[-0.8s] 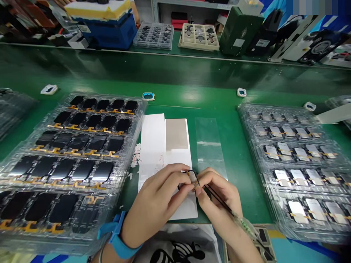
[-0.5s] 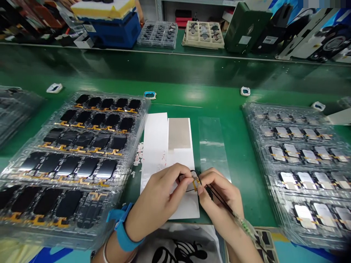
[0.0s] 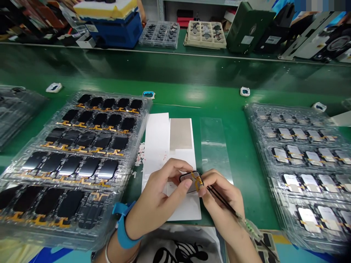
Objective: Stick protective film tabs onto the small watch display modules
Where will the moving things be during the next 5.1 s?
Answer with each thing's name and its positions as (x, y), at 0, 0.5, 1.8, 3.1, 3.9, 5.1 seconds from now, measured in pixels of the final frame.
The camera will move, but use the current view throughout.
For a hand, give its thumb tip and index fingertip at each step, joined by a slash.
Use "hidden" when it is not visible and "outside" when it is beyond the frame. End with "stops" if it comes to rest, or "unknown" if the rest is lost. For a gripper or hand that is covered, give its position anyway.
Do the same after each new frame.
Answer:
small watch display module with orange flex cable: (190, 182) (187, 186) (185, 189) (183, 188) hidden (181, 190)
black tweezers with taped grip: (235, 214) (243, 214) (239, 211) (233, 216) (238, 218) (235, 227)
left hand: (188, 181)/(193, 172) (197, 186)/(202, 179) (183, 192)/(193, 179) (184, 201)/(193, 178) (185, 206)/(196, 182) (180, 197)/(191, 178)
right hand: (200, 186)/(202, 196) (202, 187)/(203, 187) (209, 191)/(214, 193) (204, 206)/(209, 212) (209, 213)/(216, 217) (207, 214)/(210, 222)

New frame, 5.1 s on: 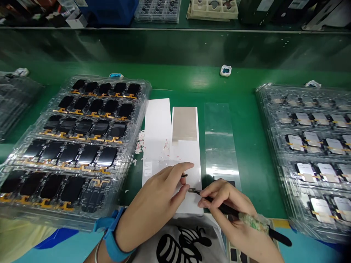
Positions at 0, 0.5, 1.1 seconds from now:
small watch display module with orange flex cable: (183, 178) (187, 179) (183, 168)
black tweezers with taped grip: (240, 216) (241, 208) (273, 205)
left hand: (182, 185)/(193, 166) (186, 195)/(198, 171) (184, 163)/(186, 165)
right hand: (209, 202)/(213, 209) (208, 197)/(214, 199) (222, 182)/(238, 188)

